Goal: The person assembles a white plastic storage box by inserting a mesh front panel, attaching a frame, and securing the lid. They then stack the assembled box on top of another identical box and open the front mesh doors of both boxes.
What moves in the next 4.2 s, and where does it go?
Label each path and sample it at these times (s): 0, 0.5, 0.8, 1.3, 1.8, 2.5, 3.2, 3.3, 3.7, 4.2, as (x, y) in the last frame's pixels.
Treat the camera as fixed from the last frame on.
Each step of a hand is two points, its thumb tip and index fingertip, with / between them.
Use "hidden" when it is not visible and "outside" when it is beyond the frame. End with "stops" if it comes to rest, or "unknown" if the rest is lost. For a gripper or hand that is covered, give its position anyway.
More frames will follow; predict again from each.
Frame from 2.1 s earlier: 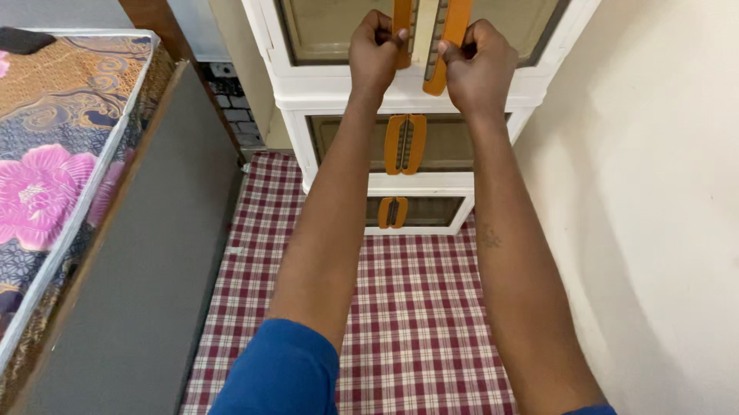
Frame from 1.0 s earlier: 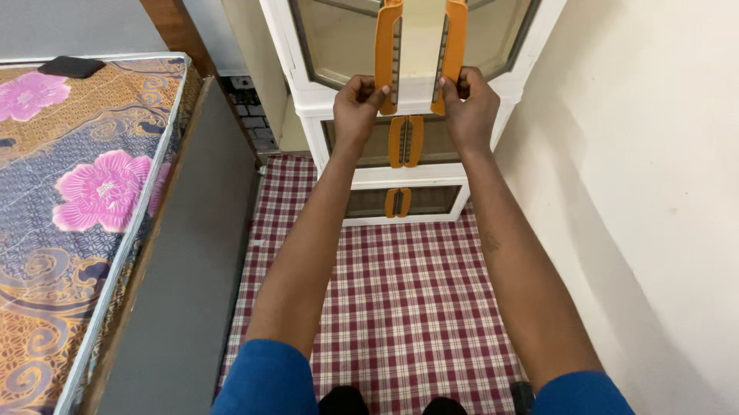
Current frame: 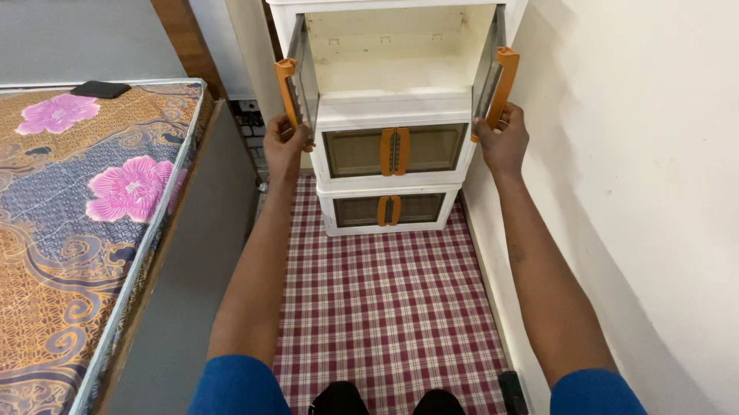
tinted cabinet door with orange handle: (300, 83) (289, 83) (289, 92) (311, 53) stops
tinted cabinet door with orange handle: (493, 71) (508, 76) (505, 87) (508, 30) stops
tinted cabinet door with orange handle: (431, 149) (431, 149) (431, 149) (431, 149) (431, 149) (453, 143) (454, 132) stops
left hand: (305, 124)/(292, 116) (292, 131)/(271, 125) (296, 137)/(273, 135) (334, 188)/(333, 188) (382, 174)/(375, 161) (398, 144)/(390, 134) (400, 138)/(396, 140) (403, 142)/(396, 147) (402, 143)/(393, 143) (398, 151)/(390, 154)
right hand: (478, 120)/(499, 105) (510, 121)/(529, 111) (504, 136)/(528, 130) (460, 178)/(464, 175) (429, 168)/(436, 157) (412, 142)/(419, 136) (410, 134)/(421, 143) (411, 135)/(421, 141) (409, 134)/(419, 140) (413, 141)/(423, 143)

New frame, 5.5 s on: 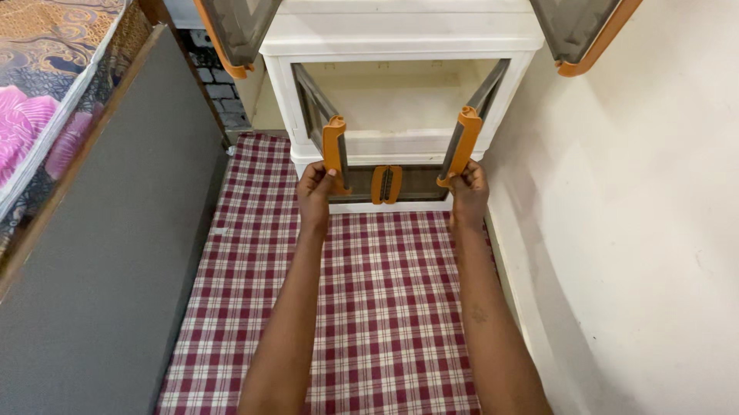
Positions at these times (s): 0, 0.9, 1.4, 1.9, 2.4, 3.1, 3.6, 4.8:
tinted cabinet door with orange handle: (320, 124) (281, 146) (276, 144) (273, 138) (271, 134) (265, 143) stops
tinted cabinet door with orange handle: (476, 119) (505, 143) (510, 145) (529, 136) stops
tinted cabinet door with orange handle: (358, 184) (358, 184) (358, 184) (358, 184) (358, 184) (358, 184) (347, 155) (333, 199)
tinted cabinet door with orange handle: (418, 183) (418, 183) (418, 183) (418, 183) (418, 183) (418, 183) (428, 167) (442, 196)
left hand: (333, 170)/(333, 168) (290, 200)/(271, 189) (285, 207)/(265, 199) (286, 212)/(271, 207) (298, 219)/(295, 216) (369, 188)/(359, 171) (381, 184)/(374, 175) (356, 233)/(349, 229)
right hand: (451, 172)/(458, 160) (478, 204)/(497, 198) (489, 207)/(498, 207) (516, 206)/(507, 214) (495, 212)/(480, 215) (408, 179)/(413, 171) (393, 180)/(401, 172) (423, 224)/(427, 221)

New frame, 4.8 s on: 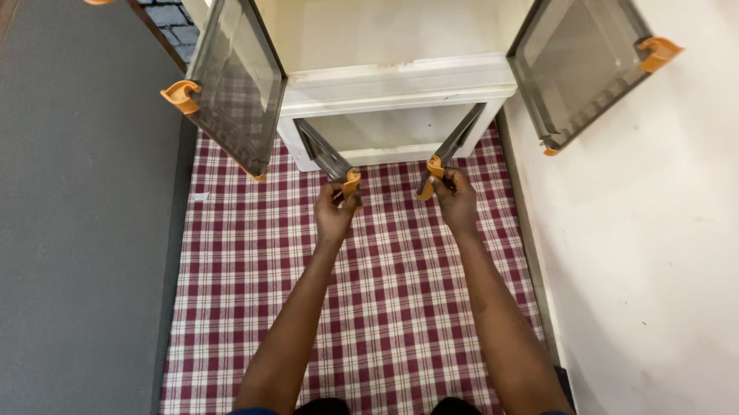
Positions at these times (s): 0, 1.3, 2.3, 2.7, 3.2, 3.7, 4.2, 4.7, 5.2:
tinted cabinet door with orange handle: (327, 156) (295, 170) stops
tinted cabinet door with orange handle: (454, 145) (475, 196) (465, 153) stops
left hand: (357, 193)/(348, 189) (250, 259)/(234, 253) outside outside outside outside outside outside outside
right hand: (432, 179)/(437, 174) (501, 230)/(501, 226) outside outside outside outside outside outside outside

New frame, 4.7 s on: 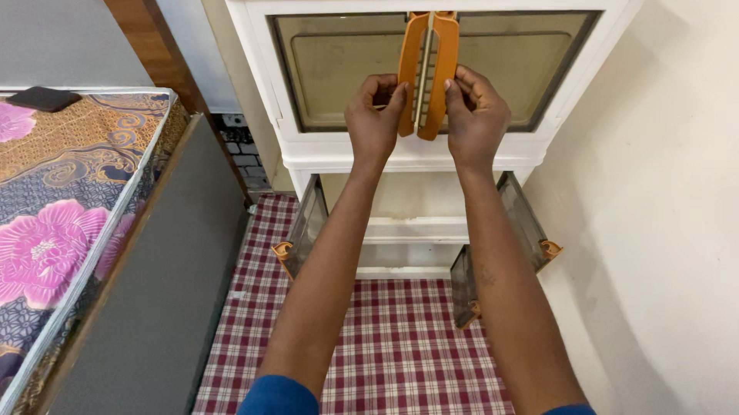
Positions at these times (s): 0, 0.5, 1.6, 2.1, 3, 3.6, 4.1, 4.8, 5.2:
tinted cabinet door with orange handle: (304, 227) (304, 227) (304, 227) (329, 215) (359, 150) (361, 136) (376, 140) stops
tinted cabinet door with orange handle: (528, 225) (528, 225) (528, 225) (517, 219) (485, 142) (489, 140) (477, 143) stops
tinted cabinet door with orange handle: (324, 287) (324, 287) (324, 287) (324, 287) (324, 287) (324, 287) (324, 287) (343, 255) (356, 246)
tinted cabinet door with orange handle: (464, 286) (464, 286) (464, 286) (464, 286) (464, 286) (464, 286) (464, 286) (476, 239) (471, 234)
left hand: (403, 86)/(398, 83) (404, 82)/(400, 77) (277, 241)/(283, 235) (322, 255)/(316, 241) (405, 163)/(402, 161) (403, 143)/(401, 141) (352, 194)/(353, 182) (342, 275)/(339, 256) (376, 265)/(371, 250)
right hand: (450, 81)/(453, 67) (455, 76)/(457, 61) (609, 250)/(608, 244) (537, 255)/(540, 241) (435, 168)/(437, 157) (442, 144)/(444, 134) (476, 181)/(476, 176) (478, 268)/(491, 253) (460, 254)/(463, 246)

